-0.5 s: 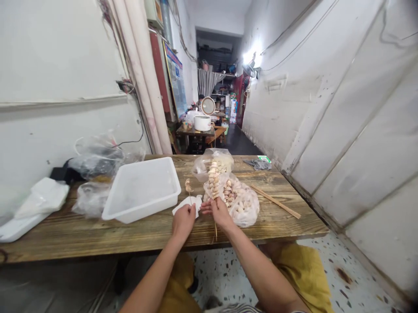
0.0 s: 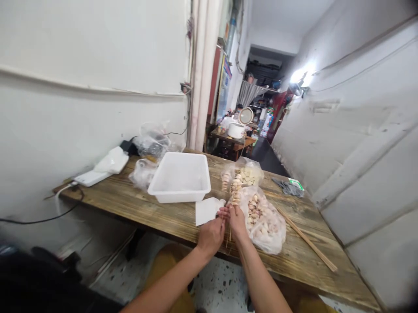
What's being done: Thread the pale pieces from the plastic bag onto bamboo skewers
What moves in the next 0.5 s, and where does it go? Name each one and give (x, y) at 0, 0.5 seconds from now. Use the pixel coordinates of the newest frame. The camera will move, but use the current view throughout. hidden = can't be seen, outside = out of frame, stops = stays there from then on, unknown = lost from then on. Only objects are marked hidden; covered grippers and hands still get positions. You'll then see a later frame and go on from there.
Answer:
partly threaded bamboo skewer: (225, 188) (229, 179)

